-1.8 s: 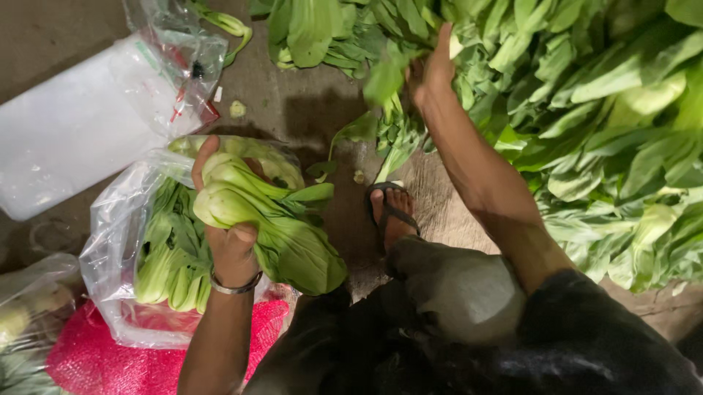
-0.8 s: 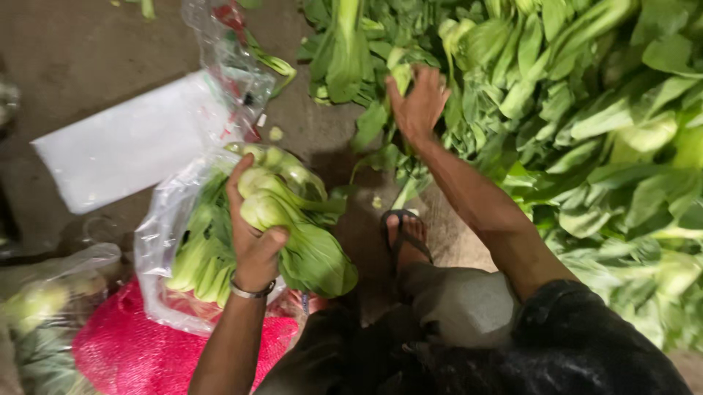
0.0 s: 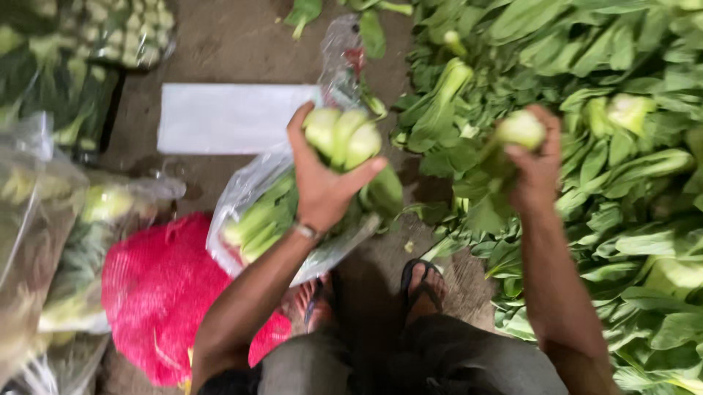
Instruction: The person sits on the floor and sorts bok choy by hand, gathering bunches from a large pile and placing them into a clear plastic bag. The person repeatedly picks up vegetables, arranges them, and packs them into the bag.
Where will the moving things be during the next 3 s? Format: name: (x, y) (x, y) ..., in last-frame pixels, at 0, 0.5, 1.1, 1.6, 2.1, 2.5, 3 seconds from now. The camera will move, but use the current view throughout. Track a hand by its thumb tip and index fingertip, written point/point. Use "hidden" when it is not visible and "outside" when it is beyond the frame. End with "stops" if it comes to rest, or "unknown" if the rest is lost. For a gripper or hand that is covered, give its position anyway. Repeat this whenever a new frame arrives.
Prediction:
bunch of bok choy: (349, 154) (372, 168) (371, 201) (343, 221) (337, 229) (340, 176) (296, 140)
bok choy head: (505, 154) (436, 182) (375, 233) (330, 229) (331, 232) (337, 170) (308, 131)
bok choy head: (596, 123) (596, 123) hidden hidden hidden (583, 120) (526, 111)
left hand: (377, 165)/(310, 110) (408, 195)/(336, 125) (390, 226)/(338, 161) (359, 212)/(339, 157) (349, 235)/(349, 189) (350, 170)/(289, 107) (340, 135)/(217, 102)
right hand: (502, 146)/(529, 112) (412, 203)/(439, 150) (402, 275)/(401, 192) (561, 138)/(570, 128) (591, 138)/(613, 132) (574, 125)/(601, 108) (548, 112)/(575, 77)

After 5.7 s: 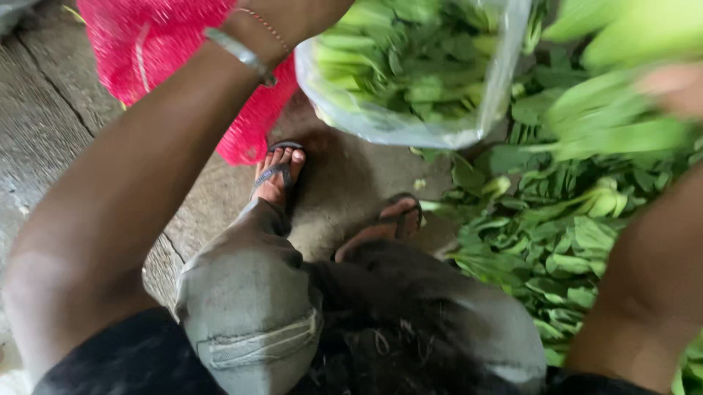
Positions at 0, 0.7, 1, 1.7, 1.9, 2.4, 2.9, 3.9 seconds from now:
clear plastic bag of bok choy: (409, 60) (400, 26) outside (398, 50) (419, 47) (427, 39) (452, 2) (382, 23)
bunch of bok choy: hidden (406, 27) outside (428, 39) (437, 58) hidden hidden hidden
left hand: (379, 38)/(363, 24) (361, 47)/(347, 26) (388, 13)/outside outside outside outside outside (370, 137)/(360, 165)

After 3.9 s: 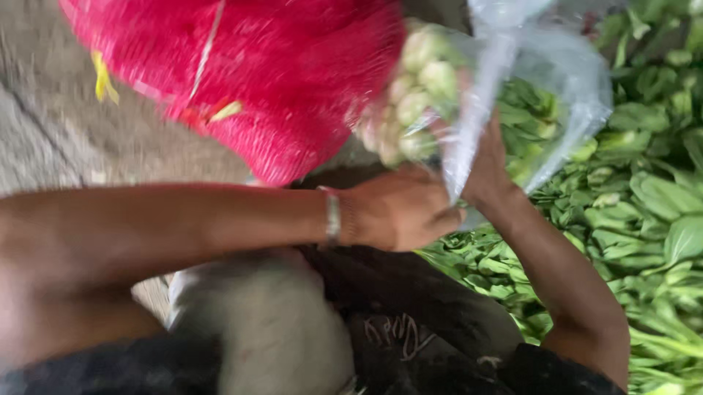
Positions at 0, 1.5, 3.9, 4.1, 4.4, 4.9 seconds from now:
clear plastic bag of bok choy: (494, 110) (406, 93) (454, 130) (460, 115) (473, 125) (491, 131)
bok choy head: hidden hidden hidden (673, 202) (508, 76) hidden
left hand: (470, 219)/(433, 222) (362, 28)/outside (475, 69)/(499, 24) (490, 14)/(492, 2) outside outside
right hand: (424, 124)/(457, 78) (365, 151)/(383, 44) unknown

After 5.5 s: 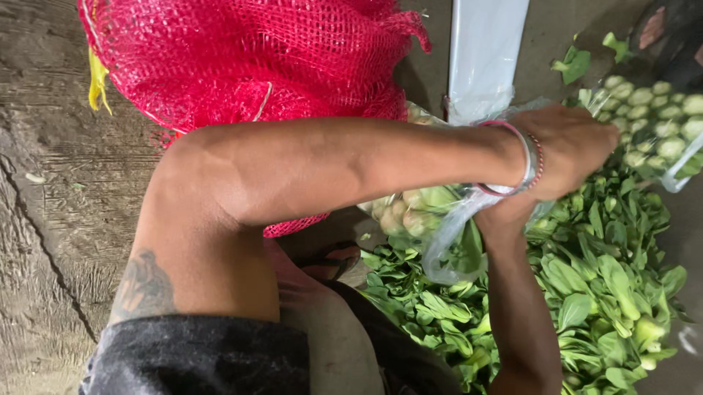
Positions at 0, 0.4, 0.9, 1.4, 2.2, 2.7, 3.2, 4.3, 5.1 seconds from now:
clear plastic bag of bok choy: (450, 203) (446, 215) (443, 223) (436, 206) (445, 203) (457, 206) (427, 173) (455, 204) (455, 204)
bunch of bok choy: hidden hidden hidden hidden hidden hidden hidden (390, 261) (435, 281)
left hand: (566, 162)/(576, 158) (575, 189)/(565, 186) (499, 203)/(507, 194) (418, 133)/(418, 131) (404, 232)/(443, 195) (396, 223)/(434, 182) (390, 210)/(425, 164) (394, 266)/(408, 249) (418, 305)/(445, 251)
right hand: (480, 168)/(491, 148) (468, 166)/(472, 148) (426, 170)/(434, 154) (502, 220)/(524, 212) (479, 250)/(514, 248) (468, 274)/(487, 258) (430, 262)/(452, 277) (433, 287)/(444, 305) (432, 305)/(453, 285)

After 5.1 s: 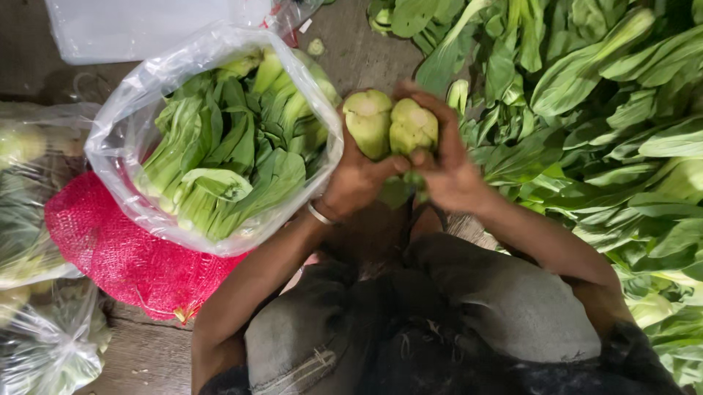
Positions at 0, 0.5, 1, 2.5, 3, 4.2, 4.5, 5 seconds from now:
bunch of bok choy: (387, 134) (374, 166) (380, 138) (377, 171) (395, 124) (424, 126) (401, 132) (406, 149)
bok choy head: (413, 132) (386, 162) (397, 129) (372, 150) (392, 104) (404, 109) (372, 118) (374, 105)
bok choy head: hidden hidden (525, 54) (396, 172) (430, 112) (440, 114) (409, 127) (399, 115)
bok choy head: hidden hidden hidden (592, 37) (540, 107) (475, 119) (453, 127) (429, 152)
left hand: (413, 170)/(369, 93) (394, 171)/(361, 122) (406, 150)/(368, 103) (391, 180)/(354, 104) (417, 139)/(340, 59) (439, 146)/(371, 76) (421, 172)/(385, 110) (409, 161)/(368, 82)
right hand: (406, 158)/(415, 98) (450, 62)/(473, 32) (496, 68)/(510, 44) (584, 28)/(673, 19) (534, 89)/(559, 46) (448, 141)/(488, 79) (434, 160)/(448, 95) (467, 171)/(497, 99)

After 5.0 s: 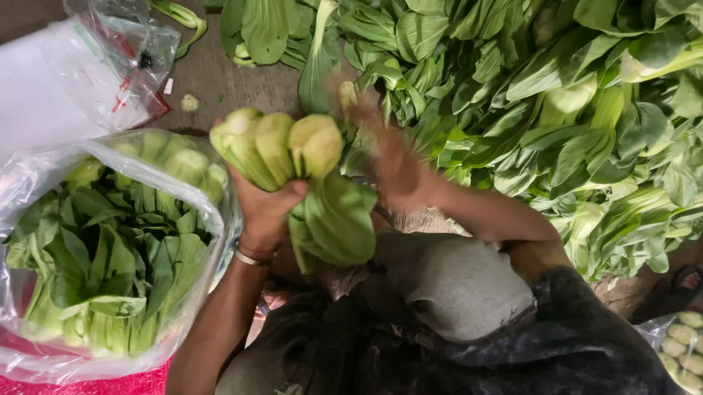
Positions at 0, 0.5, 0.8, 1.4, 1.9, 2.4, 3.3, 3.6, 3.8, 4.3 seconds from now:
clear plastic bag of bok choy: (112, 250) (112, 250) (112, 250) (112, 250) (112, 250) (112, 250) (112, 250) (112, 250) (149, 202) (120, 242)
bunch of bok choy: (299, 176) (297, 149) (301, 131) (333, 111) (373, 72) (164, 170) outside outside (53, 266) (125, 206)
bok choy head: (247, 148) (266, 142) (282, 128) (277, 116) hidden hidden hidden hidden hidden hidden
bok choy head: (277, 148) (306, 133) (321, 119) (315, 101) hidden hidden hidden hidden hidden hidden
bok choy head: (321, 170) (344, 132) (356, 120) (350, 99) hidden hidden hidden hidden hidden hidden
bok choy head: hidden outside outside (411, 100) (469, 97) (267, 180) (96, 382) outside (151, 276) (188, 205)
left hand: (301, 190)/(237, 126) (322, 171)/(190, 120) (333, 161)/(192, 108) (331, 146)/(204, 105) (372, 121)/(250, 52) (264, 273)/outside (45, 350)/outside outside (101, 317)/outside (176, 232)/(3, 232)
right hand: (361, 175)/(355, 103) outside outside (402, 117)/(409, 85) (404, 104)/(429, 54) (269, 189)/(202, 161) outside outside (204, 215)/(173, 137) (222, 173)/(215, 141)

